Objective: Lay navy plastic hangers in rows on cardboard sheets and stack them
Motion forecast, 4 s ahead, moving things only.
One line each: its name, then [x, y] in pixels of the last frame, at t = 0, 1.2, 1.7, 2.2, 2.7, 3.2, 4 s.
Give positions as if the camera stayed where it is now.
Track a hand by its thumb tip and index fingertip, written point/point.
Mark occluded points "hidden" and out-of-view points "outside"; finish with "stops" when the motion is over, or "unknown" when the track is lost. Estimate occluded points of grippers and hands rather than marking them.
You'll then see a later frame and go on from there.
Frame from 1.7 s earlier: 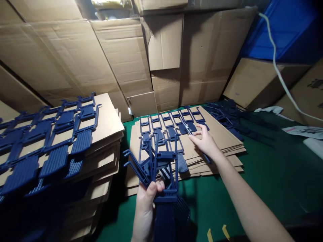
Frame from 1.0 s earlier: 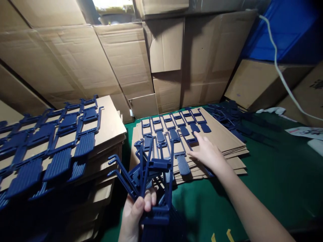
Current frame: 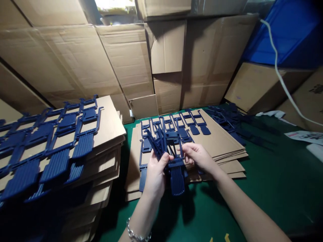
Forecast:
bunch of navy plastic hangers: [167, 156] [158, 167] [159, 169] [161, 169] [162, 169] [167, 169] [162, 168]
navy plastic hanger: [176, 158] [206, 147] [204, 146] [204, 148] hidden hidden [204, 147]
navy plastic hanger: hidden hidden hidden hidden hidden [198, 142] [219, 143]
left hand: [168, 151]/[164, 148] [149, 152]/[149, 160] [150, 152]/[150, 160] [151, 152]/[151, 160] [155, 155]/[156, 159] [161, 157]/[165, 161] [153, 154]/[156, 159]
right hand: [181, 147]/[179, 152] [198, 142]/[204, 135] [199, 144]/[205, 138] [198, 144]/[203, 140] [188, 142]/[189, 146] [207, 135]/[203, 143] [214, 143]/[221, 130]

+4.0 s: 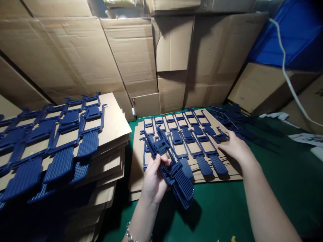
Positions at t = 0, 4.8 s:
navy plastic hanger: [224, 144] [236, 154]
left hand: [160, 154]/[162, 159] [135, 195]/[134, 183]

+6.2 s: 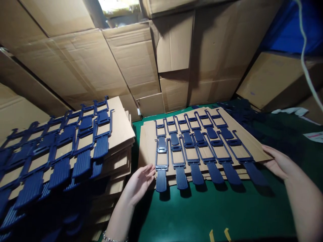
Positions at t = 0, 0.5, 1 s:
left hand: [147, 168]/[152, 165] [157, 165]/[160, 161] [164, 164]/[166, 160]
right hand: [260, 149]/[259, 146] [253, 149]/[253, 142] [264, 146]/[258, 142]

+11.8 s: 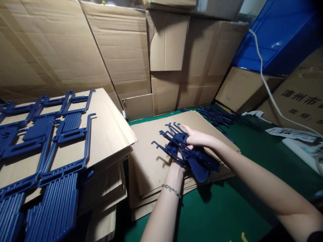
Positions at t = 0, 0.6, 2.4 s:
right hand: [186, 144]/[181, 125] [218, 129]/[220, 129] [209, 116]/[211, 115]

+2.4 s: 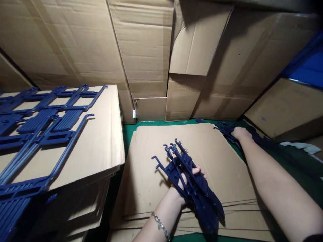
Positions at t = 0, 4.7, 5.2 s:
bunch of navy plastic hangers: [189, 185] [218, 177] [217, 178]
navy plastic hanger: hidden [203, 164] [196, 167]
left hand: [199, 170]/[198, 169] [178, 130]/[168, 127] [193, 137]/[192, 140]
right hand: [231, 134]/[234, 133] [224, 168]/[206, 162] unknown

